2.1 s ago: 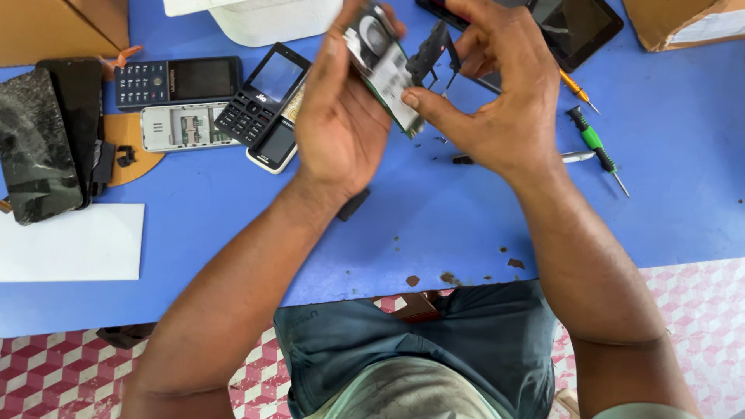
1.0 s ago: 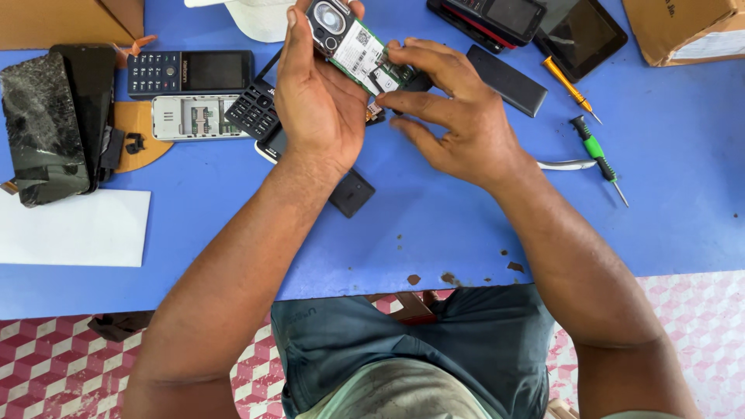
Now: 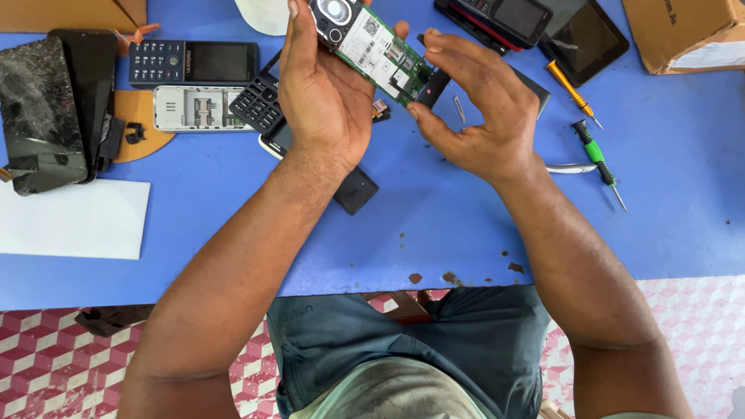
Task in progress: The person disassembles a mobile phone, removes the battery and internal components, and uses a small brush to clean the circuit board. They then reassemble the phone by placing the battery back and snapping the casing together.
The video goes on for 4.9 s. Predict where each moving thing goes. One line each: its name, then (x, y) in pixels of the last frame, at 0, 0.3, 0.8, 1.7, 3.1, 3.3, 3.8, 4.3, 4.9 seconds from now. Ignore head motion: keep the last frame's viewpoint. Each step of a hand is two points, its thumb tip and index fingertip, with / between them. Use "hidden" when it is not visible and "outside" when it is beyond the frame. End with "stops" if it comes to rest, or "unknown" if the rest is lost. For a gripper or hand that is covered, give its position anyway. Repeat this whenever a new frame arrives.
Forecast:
phone circuit board with screen: (370, 47) (371, 50) (377, 47) (376, 37) (387, 33) (392, 37) (361, 24) (340, 16) (426, 65)
small black frame piece with red dot: (427, 84) (419, 87) (406, 88) (423, 88) (432, 69) (431, 79) (377, 38) (357, 17) (377, 49)
black frame piece with camera cutout: (355, 190) (355, 190) (355, 190) (355, 190) (355, 190) (355, 190) (355, 190) (352, 186) (487, 80)
left hand: (294, 12)/outside (297, 11)/outside (362, 22)/outside (398, 66)/(406, 10) (399, 37)/(396, 20) (417, 67)/(403, 10) (360, 3)/(353, 8) outside (410, 65)/(419, 41)
right hand: (410, 102)/(433, 49) (401, 108)/(419, 49) (390, 115)/(411, 46) (451, 67)/(437, 69) (424, 97)/(445, 39) (430, 88)/(449, 48) (412, 91)/(431, 49) (351, 208)/(329, 162) (485, 108)/(489, 40)

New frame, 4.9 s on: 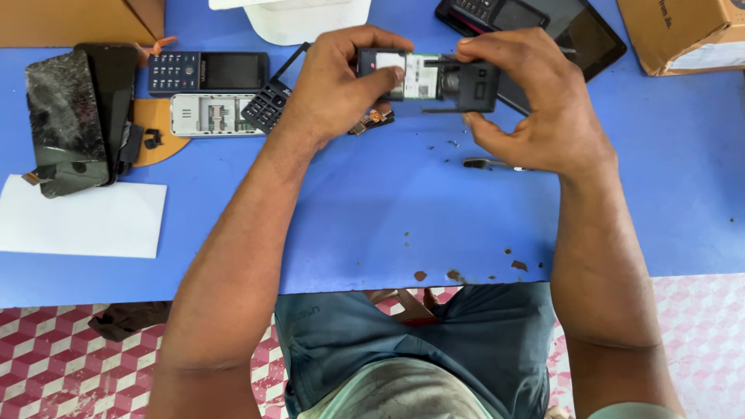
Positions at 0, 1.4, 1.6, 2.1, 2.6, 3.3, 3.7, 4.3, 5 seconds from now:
phone circuit board with screen: (414, 77) (412, 86) (425, 84) (436, 82) (437, 89) (432, 105) (441, 87) (438, 70) (441, 96)
small black frame piece with red dot: (368, 64) (366, 83) (375, 86) (379, 92) (377, 98) (389, 106) hidden hidden (401, 145)
black frame piece with camera cutout: (471, 87) (450, 89) (462, 84) (471, 79) (472, 87) (461, 97) (475, 70) (455, 32) (468, 86)
left hand: (399, 77)/(407, 55) (424, 104)/(415, 68) (438, 104)/(427, 63) (440, 93)/(433, 74) (446, 95)/(432, 75) (410, 58)/(422, 69) (440, 93)/(443, 66) (434, 62)/(437, 42) (422, 72)/(453, 60)
right hand: (471, 113)/(469, 50) (449, 122)/(458, 49) (482, 69)/(473, 50) (495, 82)/(487, 57) (488, 91)/(483, 51) (450, 102)/(463, 79) (473, 80)/(475, 54) (478, 65)/(482, 31) (492, 79)/(490, 39)

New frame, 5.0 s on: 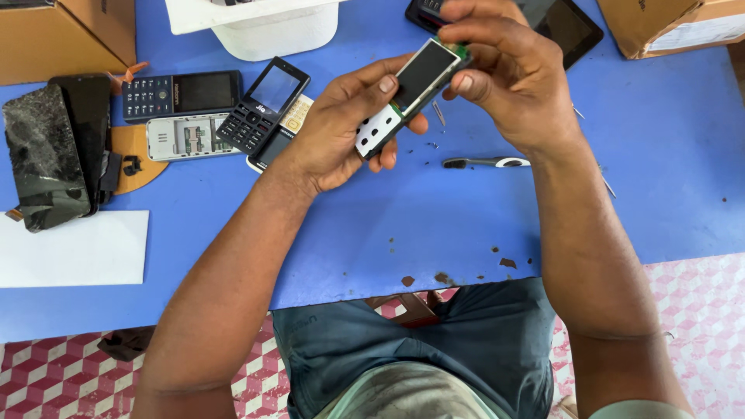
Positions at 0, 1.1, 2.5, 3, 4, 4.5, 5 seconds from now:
phone circuit board with screen: (409, 98) (405, 85) (412, 71) (409, 63) (367, 45) (363, 49) (367, 68)
small black frame piece with red dot: (375, 149) hidden (392, 122) (404, 115) (404, 84) (405, 83) (408, 96)
black frame piece with camera cutout: (440, 84) (429, 74) (430, 30) (414, 23) (333, 22) (322, 27) (325, 44)
left hand: (388, 75)/(421, 59) (412, 111)/(405, 65) (392, 80)/(399, 69) (398, 91)/(397, 58) (369, 61)/(360, 48) (338, 45)/(361, 45) (333, 45)/(360, 46)
right hand: (455, 77)/(450, 37) (429, 79)/(437, 65) (458, 29)/(443, 12) (424, 84)/(420, 59) (388, 104)/(408, 47) (393, 100)/(404, 46) (385, 112)/(396, 46)

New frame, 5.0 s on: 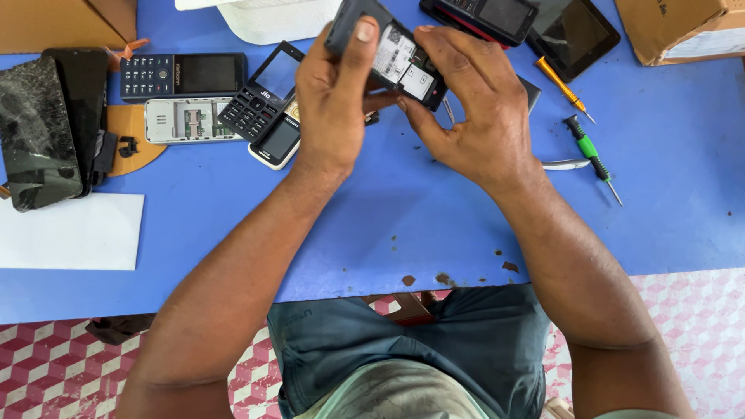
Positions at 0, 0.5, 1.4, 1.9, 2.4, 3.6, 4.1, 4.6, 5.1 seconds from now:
phone circuit board with screen: (393, 56) (401, 53) (430, 80) (429, 71) (429, 63) (371, 93) (437, 78) (428, 57) (443, 88)
small black frame piece with red dot: (434, 88) (452, 72) (457, 104) (454, 89) (477, 91) (426, 104) stops
black frame piece with camera cutout: (353, 28) (360, 37) (400, 66) (401, 59) (389, 41) (442, 22) (497, 20) (462, 32) (454, 87)
left hand: (362, 29)/(387, 33) (367, 31)/(361, 0) (419, 75)/(405, 16) (415, 81)/(389, 13) (405, 63)/outside (347, 17)/outside (428, 78)/(404, 2) (443, 92)/outside (460, 134)/(446, 32)
right hand: (406, 104)/(426, 35) (421, 101)/(442, 26) (425, 109)/(426, 38) (419, 99)/(426, 34) (429, 96)/(452, 32) (436, 58)/(459, 21) (483, 51)/(506, 11) (446, 97)/(480, 21) (462, 123)/(469, 47)

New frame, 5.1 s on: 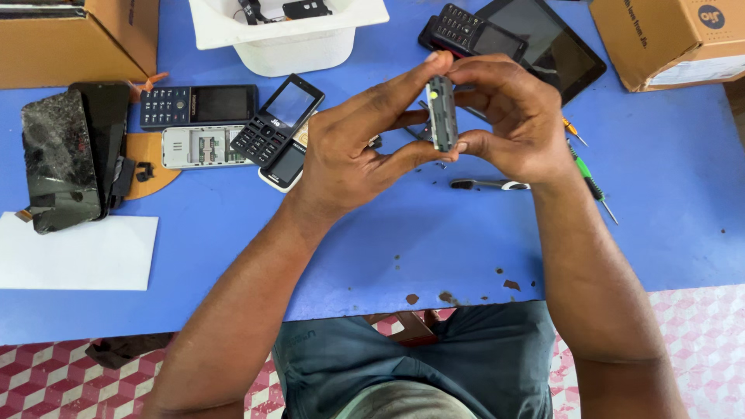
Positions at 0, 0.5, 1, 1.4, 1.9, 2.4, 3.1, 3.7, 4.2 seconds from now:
phone circuit board with screen: (434, 114) (443, 126) (437, 113) (429, 101) (404, 84) (429, 101) (372, 82) (386, 91) (387, 93)
small black frame piece with red dot: (417, 130) (417, 130) (417, 130) (417, 130) (417, 130) (416, 131) (415, 132) (420, 113) (423, 116)
black frame piece with camera cutout: (445, 113) (452, 126) (449, 113) (441, 105) (372, 60) (385, 80) (343, 84) stops
left hand: (451, 154)/(434, 67) (455, 169)/(444, 77) (446, 148)/(429, 77) (440, 131)/(423, 60) (396, 90)/(369, 42) (399, 110)/(381, 60) (332, 64)/(326, 66) (367, 86)/(360, 64) (371, 86)/(368, 70)
right hand: (454, 145)/(457, 77) (451, 150)/(453, 85) (466, 130)/(467, 66) (433, 119)/(456, 102) (412, 130)/(451, 64) (408, 130)/(429, 85) (412, 154)/(424, 108) (427, 137)/(435, 88) (422, 133)/(433, 84)

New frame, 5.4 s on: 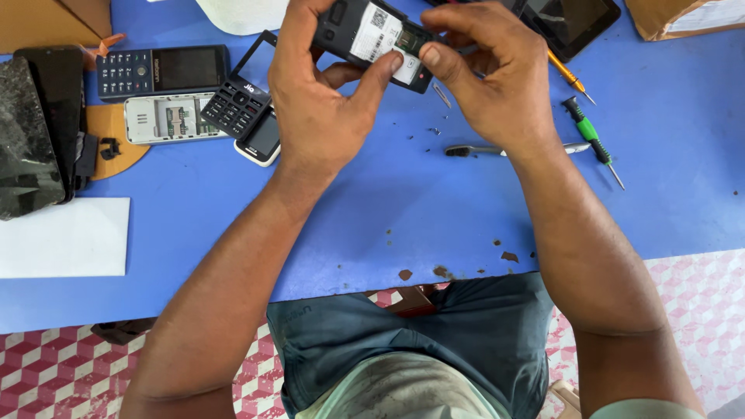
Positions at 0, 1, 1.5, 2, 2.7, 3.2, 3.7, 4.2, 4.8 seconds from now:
phone circuit board with screen: (377, 40) (397, 60) (408, 79) (404, 85) (402, 87) (390, 73) (391, 74) (391, 78) (399, 106)
small black frame piece with red dot: (420, 70) (446, 86) (449, 89) (448, 91) (445, 90) (443, 73) (442, 70) (442, 79) (435, 99)
black frame piece with camera cutout: (339, 23) (355, 47) (364, 79) (355, 79) (352, 78) (338, 67) (339, 69) (339, 69) (364, 125)
left hand: (399, 55)/(356, 2) (423, 81)/(370, 20) (435, 86)/(407, 47) (413, 66)/(409, 52) (408, 63)/(403, 53) (388, 51)/(382, 42) (390, 56)/(376, 37) (392, 58)/(380, 50) (393, 80)/(387, 69)
right hand: (420, 53)/(429, 13) (449, 44)/(452, 36) (441, 62)/(439, 38) (440, 57)/(441, 45) (448, 64)/(447, 46) (425, 106)/(435, 40) (424, 111)/(434, 39) (420, 113)/(428, 44) (423, 124)/(424, 64)

